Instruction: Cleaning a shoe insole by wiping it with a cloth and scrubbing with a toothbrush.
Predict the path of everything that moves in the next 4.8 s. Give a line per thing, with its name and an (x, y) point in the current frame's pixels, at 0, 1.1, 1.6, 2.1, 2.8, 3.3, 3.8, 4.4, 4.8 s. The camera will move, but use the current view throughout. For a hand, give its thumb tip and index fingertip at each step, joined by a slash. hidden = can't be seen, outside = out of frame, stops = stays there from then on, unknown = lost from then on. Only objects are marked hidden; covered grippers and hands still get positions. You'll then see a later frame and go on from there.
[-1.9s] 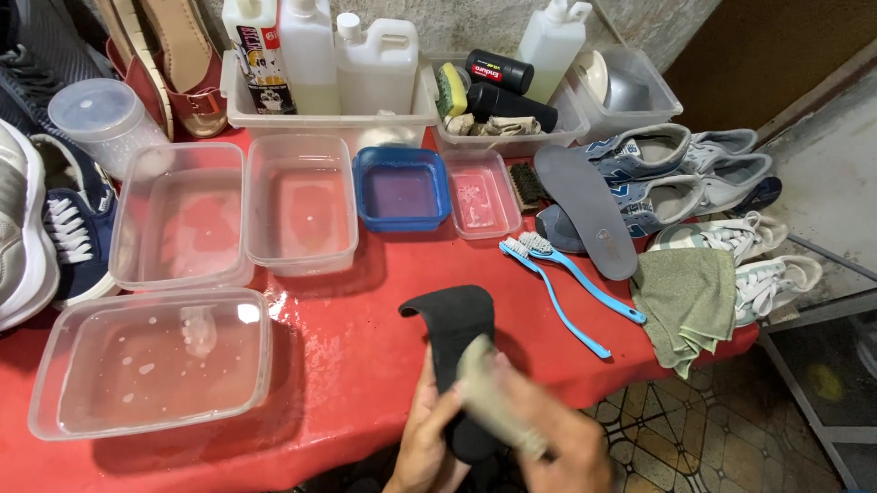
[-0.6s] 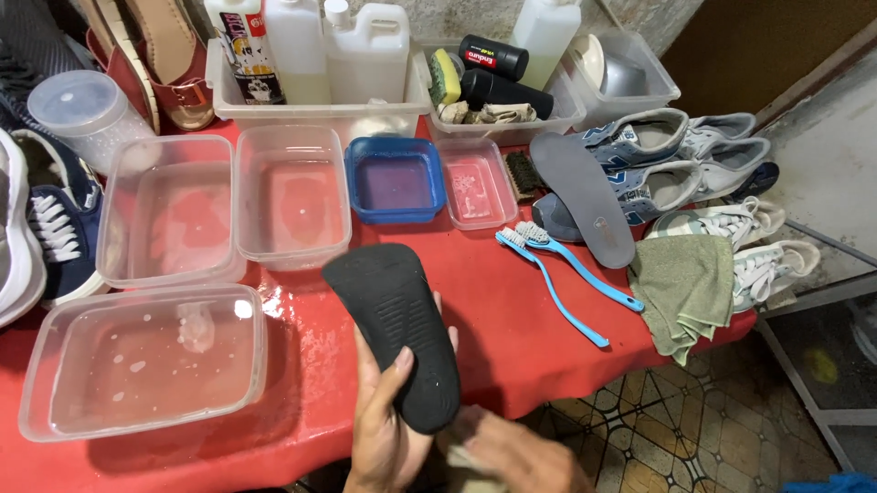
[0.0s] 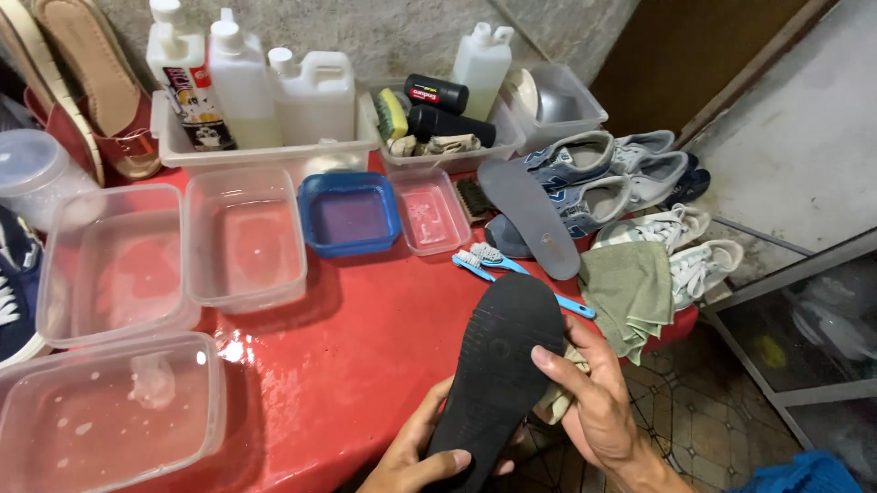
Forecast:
dark insole with black underside: (496, 377) (460, 357) (453, 398) (462, 418) (438, 379) (427, 385) (427, 388) (373, 391) (362, 389)
beige wiping cloth: (562, 383) (490, 380) (515, 345) (462, 358) (527, 407) (509, 417) (515, 404) (489, 484) (488, 489)
left hand: (469, 457)/(480, 375) (457, 455)/(452, 390) (462, 452)/(462, 368) (456, 464)/(448, 366) (450, 427)/(426, 361) (434, 426)/(415, 358) (432, 432)/(409, 363) (378, 399)/(354, 334) (369, 398)/(336, 334)
right hand: (538, 346)/(525, 304) (466, 459)/(429, 433) (478, 415)/(450, 388) (466, 430)/(449, 365) (505, 373)/(534, 409) (473, 395)/(470, 386) (501, 375)/(501, 383) (451, 474)/(454, 459) (447, 480)/(436, 487)

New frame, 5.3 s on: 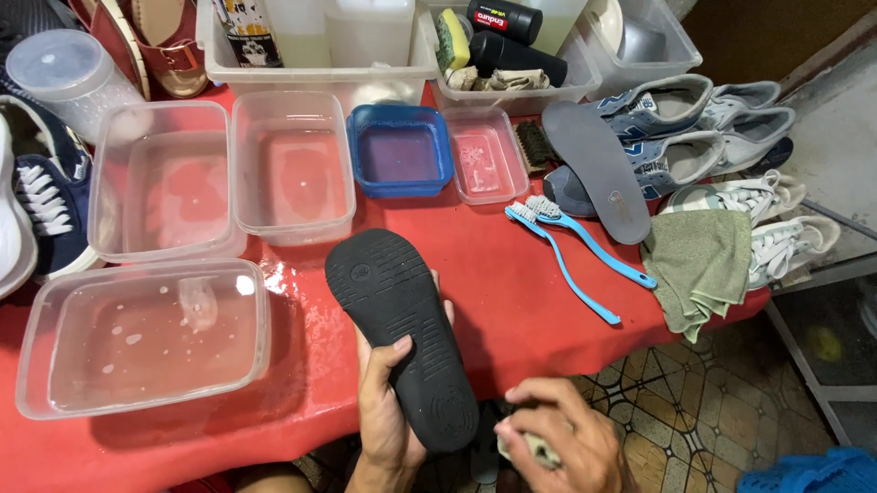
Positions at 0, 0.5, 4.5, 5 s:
beige wiping cloth: (530, 446) (509, 459) (739, 184) (734, 182)
right hand: (503, 424)/(506, 417) (495, 438)/(492, 432) (763, 152)/(791, 152) (631, 205)/(639, 210)

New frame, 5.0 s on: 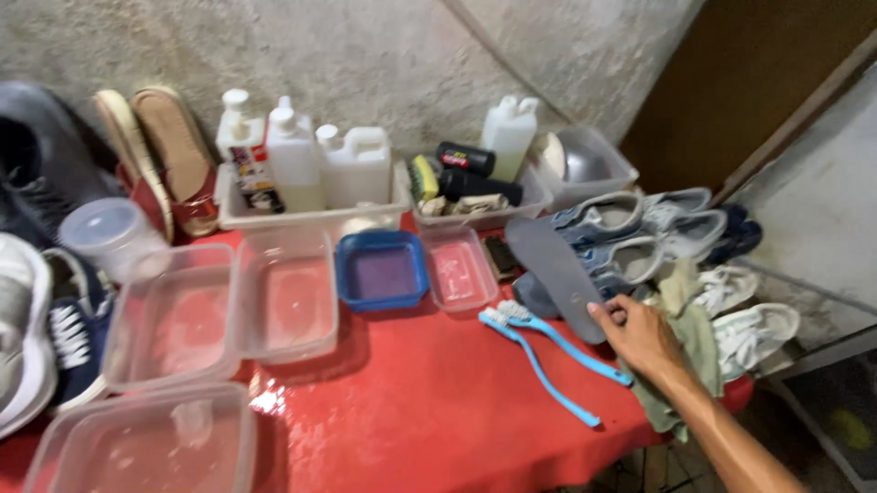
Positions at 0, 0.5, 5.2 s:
gray insole: (558, 275) (515, 300) (328, 440)
right hand: (594, 310)/(604, 314) (545, 361)/(546, 359) (204, 433)/(232, 422)

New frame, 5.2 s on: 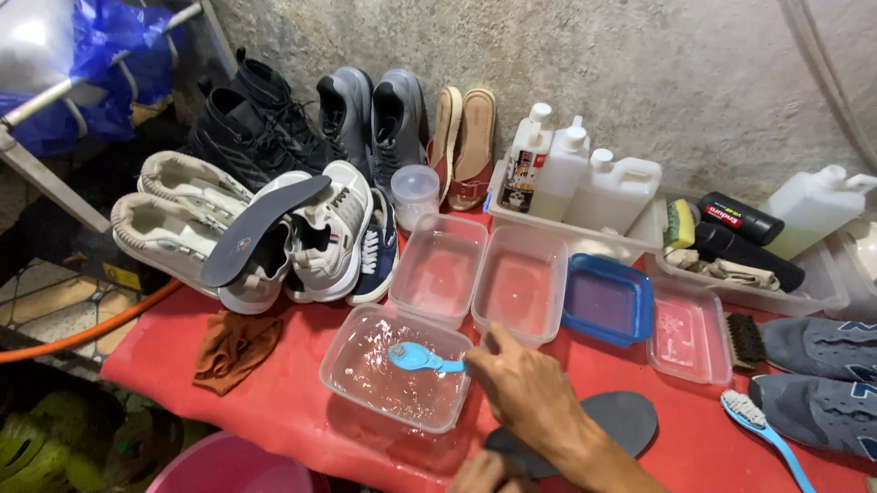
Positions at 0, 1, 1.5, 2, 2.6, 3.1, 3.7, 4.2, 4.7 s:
blue toothbrush: (449, 366) (478, 371) (492, 306) (453, 285) (597, 473) (592, 475) (597, 478) outside outside
left hand: (523, 480)/(525, 484) (533, 483)/(520, 449) (518, 480)/(518, 444) (523, 481)/(516, 449) (540, 474)/(531, 433) (539, 478)/(530, 427) (539, 479)/(523, 444) stops
right hand: (465, 368)/(480, 370) (516, 389)/(501, 378) (506, 319)/(507, 310) (477, 291)/(463, 285) outside/(603, 467) outside/(594, 476) outside/(604, 478) outside outside

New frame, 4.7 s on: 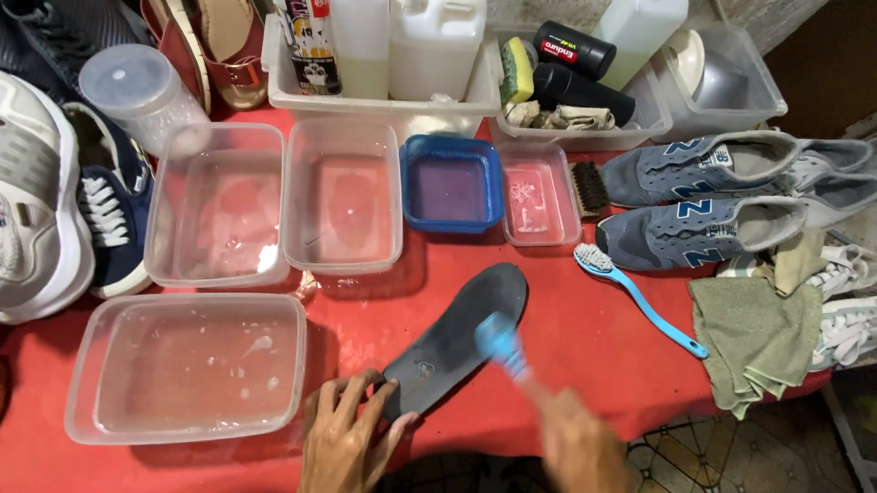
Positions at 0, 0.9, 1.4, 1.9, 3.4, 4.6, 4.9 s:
gray insole: (455, 341) (453, 338) (451, 341) (454, 343) (454, 343) (465, 321) (463, 320)
blue toothbrush: (521, 373) (476, 351) (500, 320) (498, 337) (244, 229) (470, 370) (454, 395)
left hand: (415, 413)/(393, 386) (413, 414)/(392, 383) (412, 415)/(391, 388) (411, 425)/(382, 378) (367, 455)/(362, 442) (390, 416)/(385, 409) (386, 417)/(385, 407)
right hand: (551, 409)/(526, 371) (505, 384)/(480, 348) (552, 349)/(501, 314) (520, 383)/(503, 334) (286, 228)/(286, 225) (493, 409)/(466, 364) (489, 435)/(448, 390)

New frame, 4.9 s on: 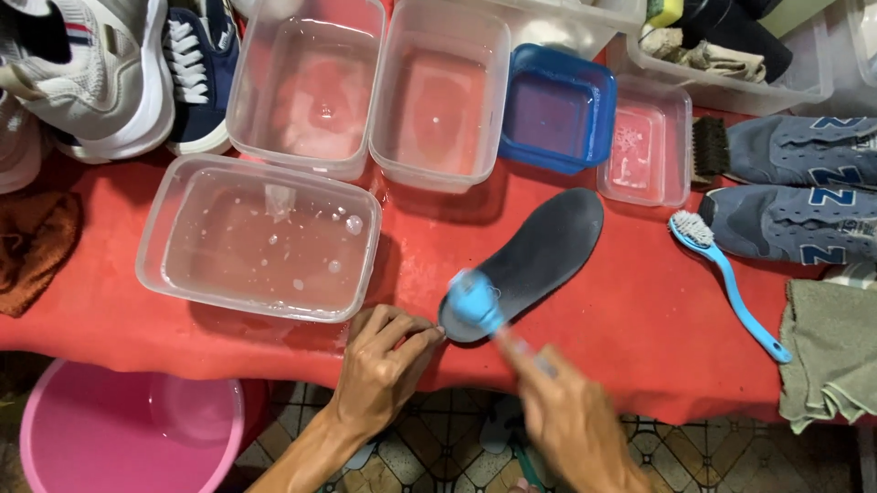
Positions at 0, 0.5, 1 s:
blue toothbrush: (503, 337) (506, 326) (493, 358)
right hand: (531, 384)/(499, 330) (535, 374)/(503, 323) (531, 409)/(492, 356)

